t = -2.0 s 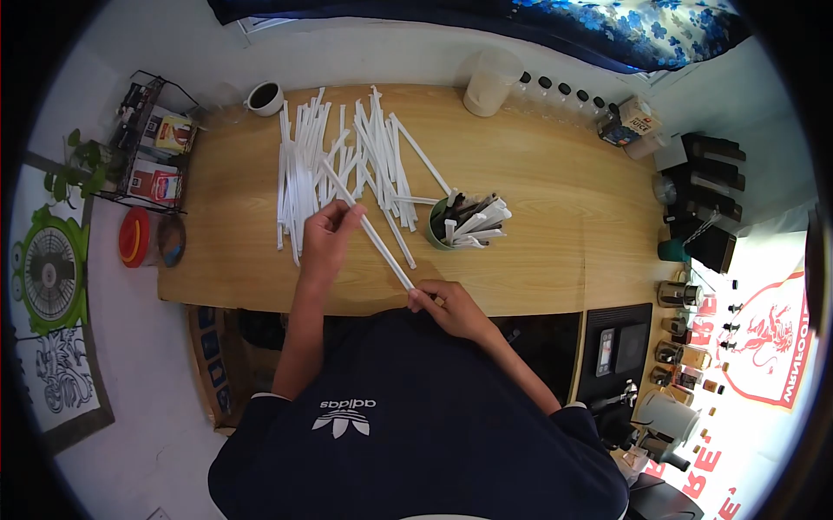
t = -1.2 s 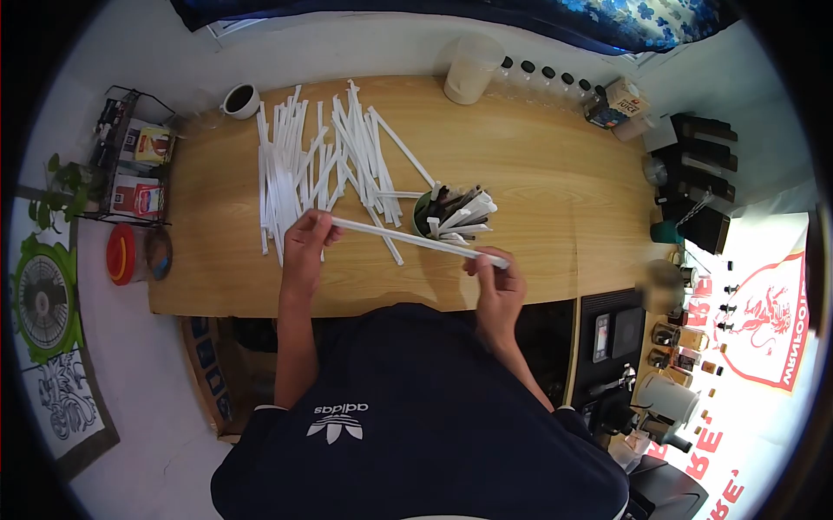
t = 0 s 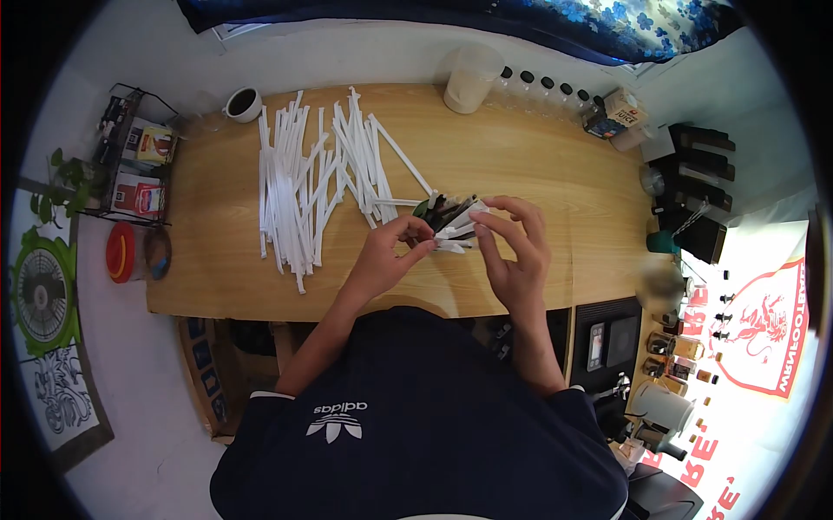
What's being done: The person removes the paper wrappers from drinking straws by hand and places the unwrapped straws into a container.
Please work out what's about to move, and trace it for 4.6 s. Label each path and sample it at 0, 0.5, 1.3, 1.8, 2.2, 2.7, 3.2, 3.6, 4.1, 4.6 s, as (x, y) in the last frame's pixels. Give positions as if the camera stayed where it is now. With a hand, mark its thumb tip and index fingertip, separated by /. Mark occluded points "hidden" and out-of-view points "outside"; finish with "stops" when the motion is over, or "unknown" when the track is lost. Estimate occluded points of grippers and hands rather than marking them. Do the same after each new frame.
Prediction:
white paper-wrapped straw: hidden hidden hidden (337, 217) (335, 225) (350, 227) (358, 238) (361, 247) (380, 244) (496, 268)
left hand: (434, 245)/(428, 235) (443, 239)/(438, 232) (318, 233)/(310, 230) (336, 238)/(332, 234) (342, 243)/(340, 241) (373, 259)/(370, 258) (348, 216)/(357, 225) (315, 195)/(333, 203) (304, 211)/(324, 209) (353, 231)/(368, 227)
right hand: (480, 227)/(482, 205) (448, 229)/(465, 198) (445, 240)/(491, 205) (444, 288)/(442, 293) (382, 286)/(386, 287) (374, 287)/(376, 291) (390, 291)/(393, 299) (407, 293)/(407, 301) (442, 277)/(436, 275) (571, 260)/(578, 248)

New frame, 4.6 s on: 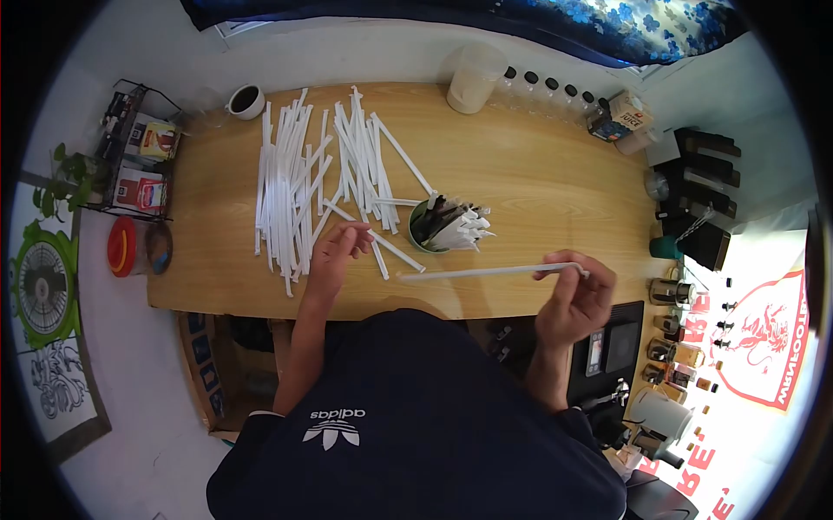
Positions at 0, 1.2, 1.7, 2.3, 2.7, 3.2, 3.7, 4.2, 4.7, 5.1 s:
white paper-wrapped straw: (492, 272) (461, 225) hidden hidden hidden hidden hidden hidden hidden hidden
white paper-wrapped straw: (374, 235) (374, 235) (374, 235) (374, 235) (372, 242) (381, 251) (366, 235) (366, 244) (428, 250) (493, 243)
left hand: (351, 230)/(366, 226) (421, 249)/(420, 232) (450, 252)/(449, 227) (371, 243)/(366, 231) (367, 241)/(365, 233) (376, 248)/(371, 240) (393, 255)/(398, 260) (314, 208)/(336, 211) (330, 224)/(360, 222) (364, 228)/(391, 231)
right hand: (569, 265)/(577, 253) (466, 249)/(462, 232) (449, 243)/(478, 198) (526, 259)/(510, 250) (451, 274)/(449, 272) (416, 283)/(421, 273) (411, 280)/(414, 282) (425, 282)/(426, 284) (504, 270)/(507, 264) (595, 257)/(607, 249)

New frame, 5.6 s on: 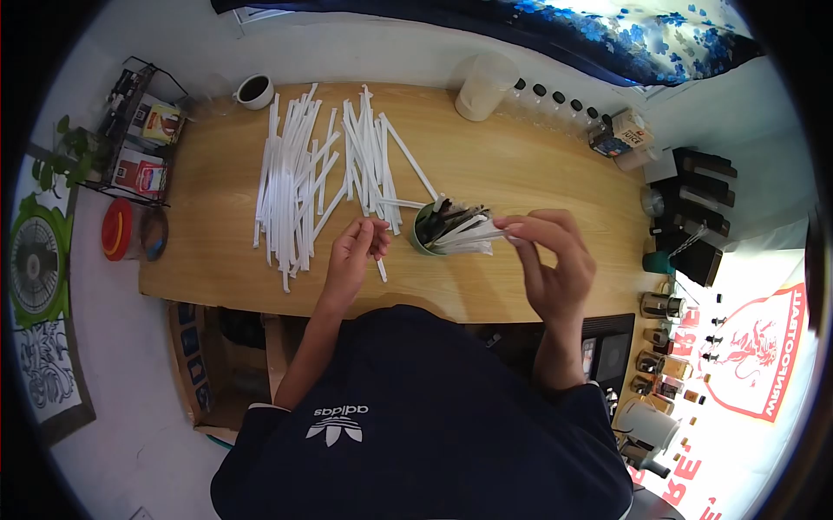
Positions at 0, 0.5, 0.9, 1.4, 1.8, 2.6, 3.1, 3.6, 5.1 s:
white paper-wrapped straw: (370, 229) (370, 229) (369, 231) (373, 243) (377, 234) (372, 248) (405, 251) (518, 275) (481, 238)
left hand: (366, 223)/(387, 228) (386, 233)/(384, 236) (381, 243)/(365, 238) (383, 263)/(370, 254) (387, 262)/(386, 259) (317, 206)/(322, 202) (331, 224)/(336, 226) (389, 260)/(391, 258) (449, 251)/(449, 227)
right hand: (513, 232)/(516, 226) (475, 245)/(484, 233) (422, 319)/(428, 312) (393, 289)/(392, 288) (396, 290)/(398, 288) (425, 287)/(424, 289) (472, 275)/(471, 274) (597, 279)/(598, 266) (446, 234)/(489, 195)

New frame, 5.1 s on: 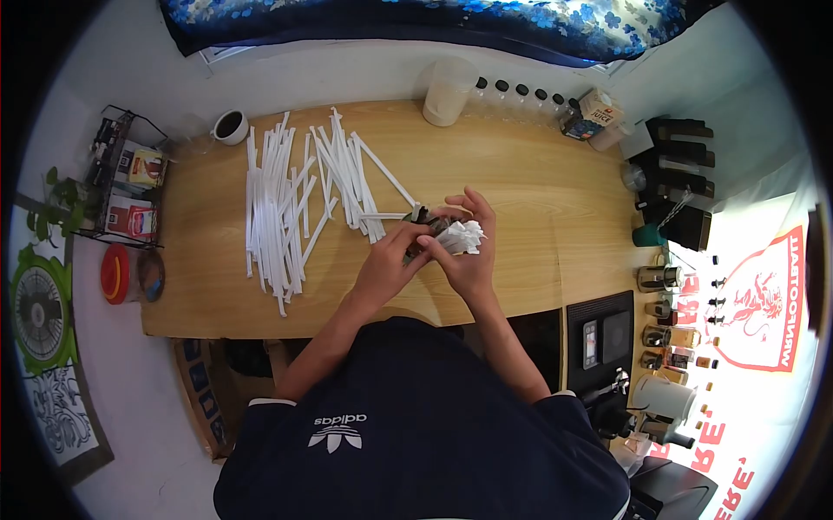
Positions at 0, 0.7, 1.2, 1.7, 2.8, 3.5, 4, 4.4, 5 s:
white paper-wrapped straw: hidden hidden hidden hidden (348, 215) (348, 223) (350, 240) (348, 250) (347, 253)
white paper-wrapped straw: (392, 216) (392, 216) (392, 216) (409, 203) stops
left hand: (430, 254)/(427, 231) (430, 261)/(423, 233) (373, 216)/(358, 200) (351, 212)/(340, 198) (353, 259)/(344, 258) (370, 263)/(377, 273) (331, 204)/(345, 216) (309, 194)/(325, 203) (283, 206)/(301, 210)
right hand: (423, 238)/(459, 194) (418, 238)/(443, 212) (490, 267)/(483, 240) (453, 279)/(445, 282) (385, 304)/(386, 306) (371, 289)/(377, 291) (387, 303)/(394, 303) (392, 307)/(396, 305) (400, 292)/(399, 295)

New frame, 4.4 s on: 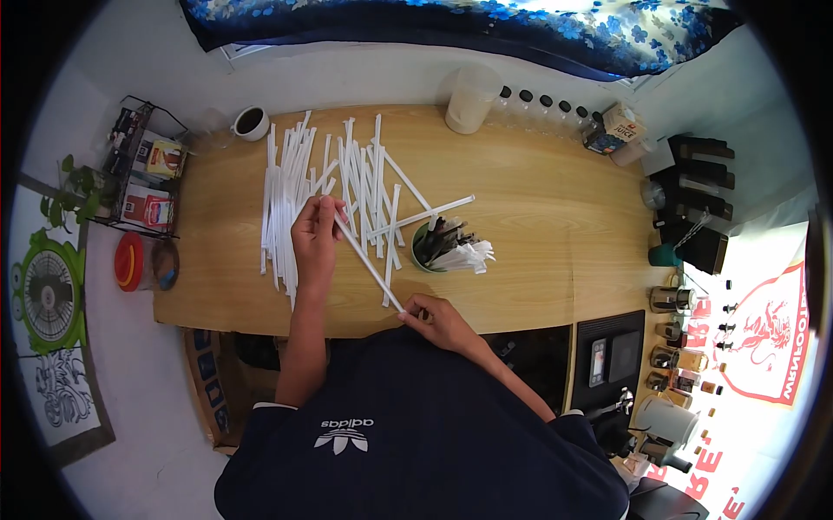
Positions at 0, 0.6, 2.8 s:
white paper-wrapped straw: (363, 256) (361, 259) (426, 238)
left hand: (326, 199)/(342, 209) (300, 210)/(317, 214) (435, 245)/(429, 240)
right hand: (403, 315)/(408, 313) (412, 300)/(411, 303) (438, 296)/(434, 303)

